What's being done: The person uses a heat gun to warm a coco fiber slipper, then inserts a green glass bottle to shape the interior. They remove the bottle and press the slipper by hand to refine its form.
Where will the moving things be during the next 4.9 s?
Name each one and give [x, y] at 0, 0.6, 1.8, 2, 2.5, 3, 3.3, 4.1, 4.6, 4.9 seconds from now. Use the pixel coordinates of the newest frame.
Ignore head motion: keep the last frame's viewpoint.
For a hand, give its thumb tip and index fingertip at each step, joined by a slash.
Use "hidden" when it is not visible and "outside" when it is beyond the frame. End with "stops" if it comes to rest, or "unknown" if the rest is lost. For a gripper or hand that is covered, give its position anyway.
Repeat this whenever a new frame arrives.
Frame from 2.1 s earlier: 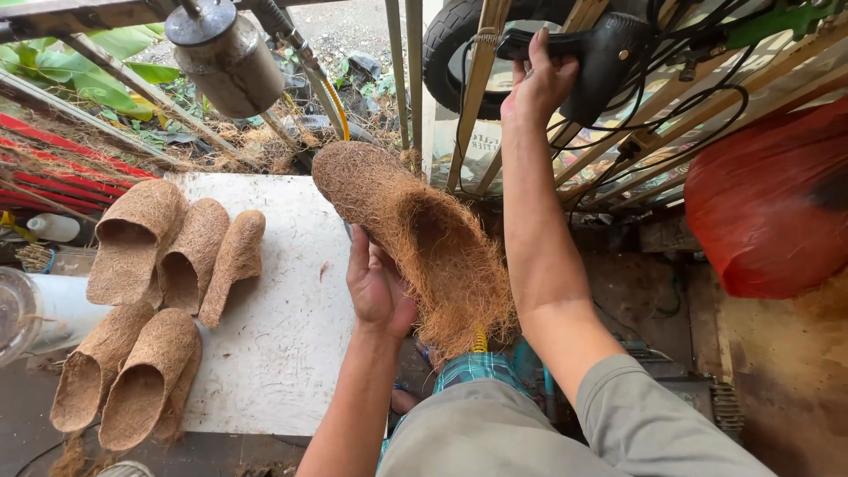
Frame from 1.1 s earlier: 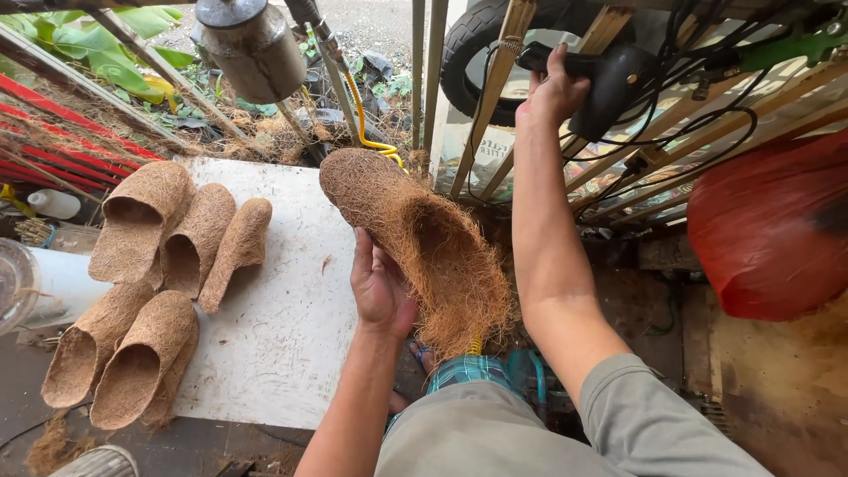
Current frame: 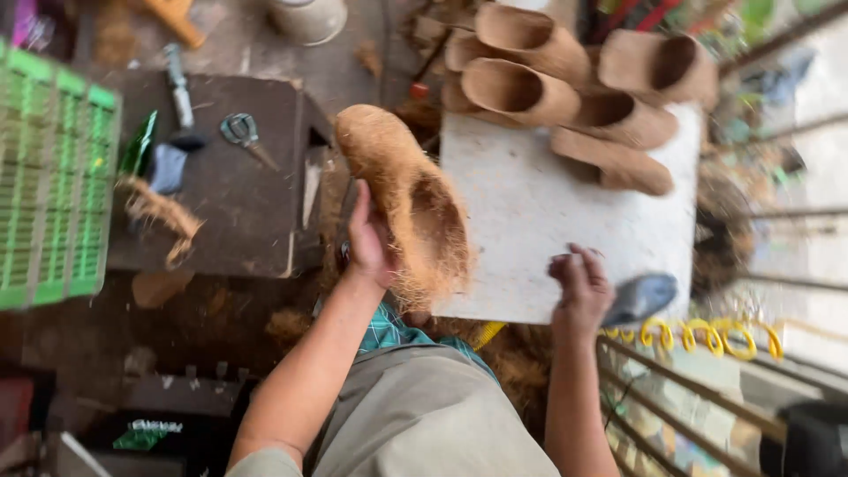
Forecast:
untrimmed coco fiber slipper: [405, 201] [86, 160] [71, 217] [30, 204] outside outside outside outside outside outside
green glass bottle: [138, 146] [138, 146] [140, 138] [110, 110] [73, 133] [21, 22] outside outside outside outside
left hand: [370, 175]/[411, 167] [0, 132]/[64, 150] [39, 241]/[63, 216] [1, 231]/[20, 203] outside outside outside outside outside outside
right hand: [572, 257]/[575, 247] [289, 170]/[290, 163] [168, 118]/[159, 117] [151, 112]/[159, 106] [73, 145]/[105, 130] [81, 35]/[113, 51] outside outside outside outside

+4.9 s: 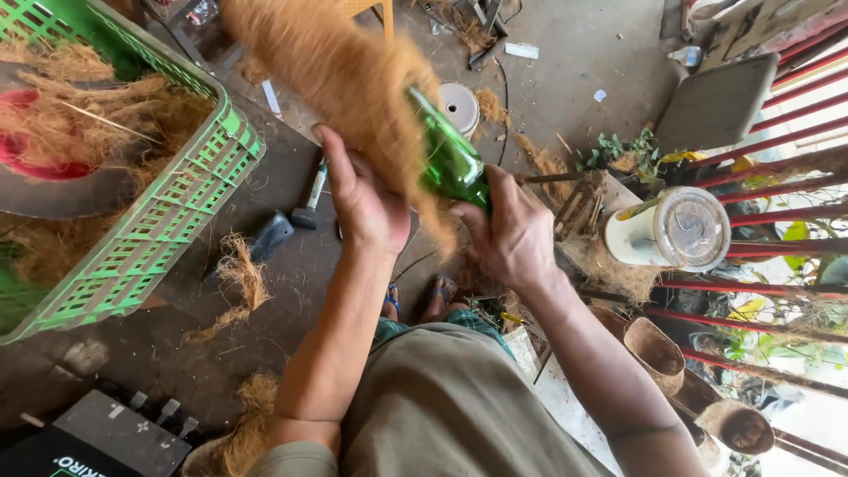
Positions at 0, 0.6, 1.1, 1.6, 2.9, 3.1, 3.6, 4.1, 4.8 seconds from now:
untrimmed coco fiber slipper: [342, 87] [409, 101] [427, 111] [403, 120] [425, 134] [420, 132] [419, 138] stops
green glass bottle: [448, 156] [461, 184] [463, 188] [446, 210] [496, 195] [494, 197] [481, 199] [482, 204] [487, 197]
left hand: [323, 124]/[355, 94] [378, 70]/[366, 65] [404, 92]/[382, 79] [350, 104]/[354, 88] [410, 129]/[380, 112] [398, 125]/[372, 109] [394, 128]/[369, 117] [388, 142]/[383, 115] [430, 151]/[425, 133]
right hand: [459, 210]/[484, 175] [474, 226]/[490, 203] [489, 223]/[479, 224] [480, 255]/[481, 245] [530, 222]/[520, 221] [539, 231]/[530, 226] [525, 236]/[519, 232] [521, 228]/[511, 227] [511, 236]/[521, 211]

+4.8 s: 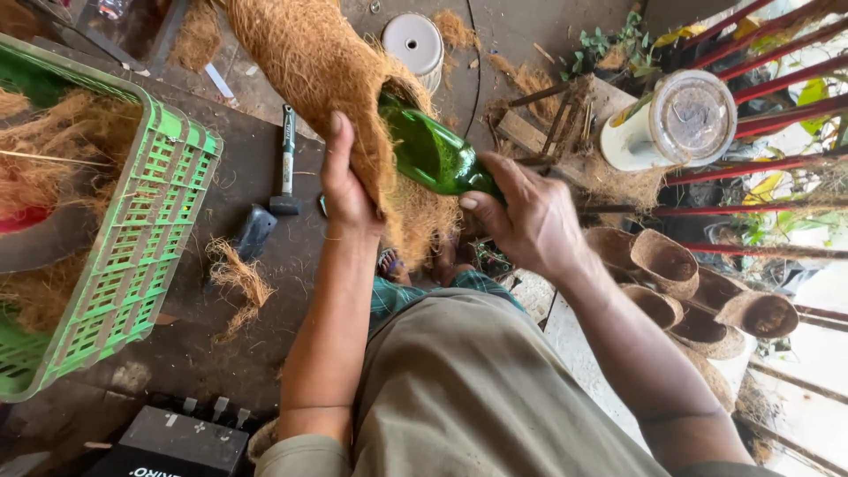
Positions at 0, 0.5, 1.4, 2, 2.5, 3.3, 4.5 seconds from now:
untrimmed coco fiber slipper: [351, 103] [345, 97] [303, 110] [561, 168] [660, 217] [670, 260] [750, 285]
green glass bottle: [435, 154] [435, 165] [478, 171] [618, 348] [616, 381] [620, 380] [689, 403]
left hand: [357, 116]/[354, 92] [352, 113]/[346, 84] [322, 126]/[318, 101] [533, 192]/[543, 160] [630, 249]/[641, 215] [636, 287]/[644, 260] [646, 377]/[652, 353]
right hand: [468, 192]/[477, 159] [471, 213]/[472, 187] [531, 224]/[540, 184] [635, 364]/[647, 373] [629, 395]/[639, 401] [629, 394]/[645, 382] [713, 318]/[726, 323]

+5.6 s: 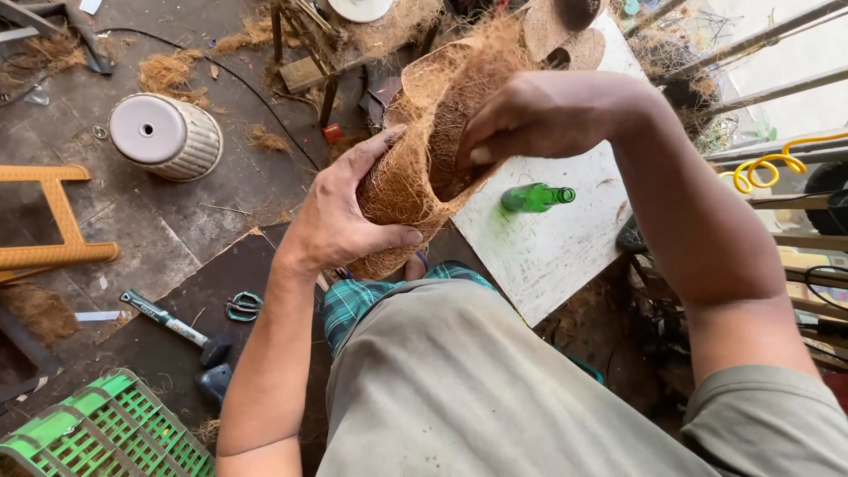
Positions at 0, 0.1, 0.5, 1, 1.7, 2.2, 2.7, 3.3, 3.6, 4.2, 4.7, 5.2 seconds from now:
untrimmed coco fiber slipper: [431, 148] [423, 148] [413, 142] [419, 149] [414, 145] [425, 134] [414, 117] [413, 99] [402, 85] [382, 87] [361, 81] [348, 82]
left hand: [424, 237]/[398, 124] [420, 234]/[394, 123] [397, 213]/[380, 118] [392, 220]/[397, 129] [384, 214]/[391, 126] [418, 231]/[397, 121] [414, 225]/[370, 111] [429, 192]/[342, 93] [432, 175]/[335, 89] [410, 188]/[338, 88] [408, 158]/[322, 103] [390, 165]/[302, 109]
right hand: [477, 161]/[462, 168] [477, 180]/[459, 181] [458, 169]/[443, 151] [502, 135]/[467, 124] [475, 157]/[470, 144] [445, 179]/[437, 181] [431, 198]/[425, 169] [407, 174]/[427, 153] [420, 129]/[414, 127] [400, 183]/[429, 157] [377, 117]/[394, 123] [388, 79]/[372, 102]

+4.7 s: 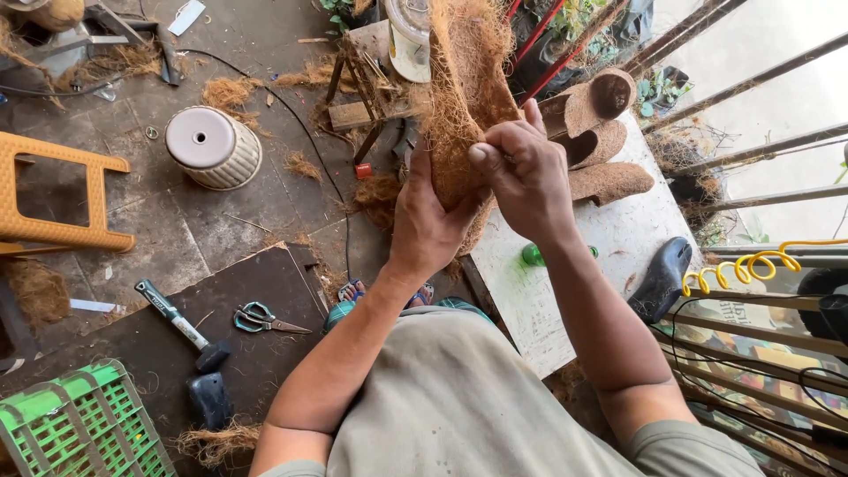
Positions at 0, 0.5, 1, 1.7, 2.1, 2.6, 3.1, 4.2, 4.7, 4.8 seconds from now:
untrimmed coco fiber slipper: [466, 117] [450, 117] [431, 101] [419, 104] [413, 122] [408, 125] [404, 130] [405, 116] [408, 133] [408, 133]
left hand: [489, 183]/[437, 127] [466, 189]/[408, 131] [450, 183]/[390, 125] [432, 182]/[380, 109] [398, 159]/[389, 119] [391, 143]/[384, 126] [401, 161]/[386, 124] [388, 137]/[387, 138] [378, 138]/[380, 132] [381, 137]/[386, 127]
right hand: [470, 147]/[479, 155] [485, 120]/[462, 136] [429, 138]/[441, 128] [428, 96]/[441, 111] [408, 127]/[432, 133] [413, 146]/[429, 155] [424, 130]/[427, 152] [420, 128]/[422, 148] [430, 123]/[435, 147] [428, 123]/[432, 148]

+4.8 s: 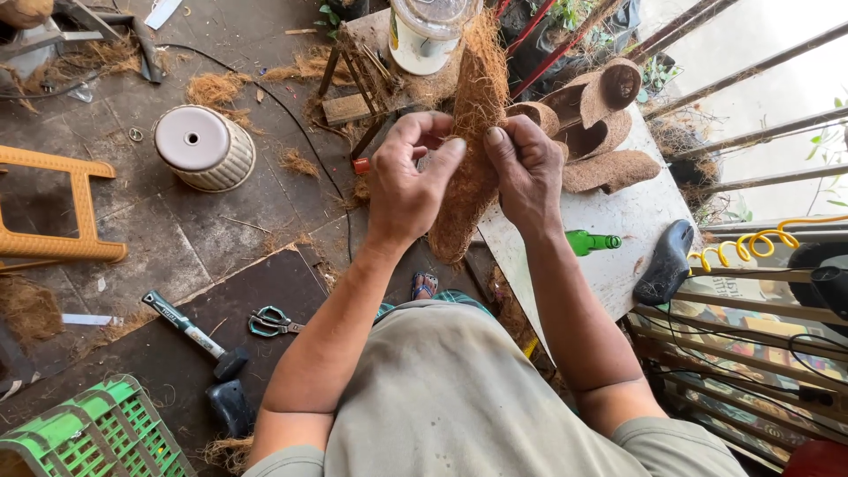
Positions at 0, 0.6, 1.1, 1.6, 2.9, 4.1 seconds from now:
untrimmed coco fiber slipper: [473, 139] [487, 150] [454, 160] [457, 168] [465, 135] [416, 203]
left hand: [452, 146]/[454, 134] [344, 135]/[311, 127] [463, 175]/[433, 115] [460, 177]/[437, 120] [478, 191]/[446, 157] [444, 211]/[409, 151]
right hand: [490, 128]/[491, 152] [512, 131]/[509, 156] [511, 124]/[481, 137] [468, 137]/[471, 154] [465, 113]/[491, 129] [438, 200]/[448, 204]

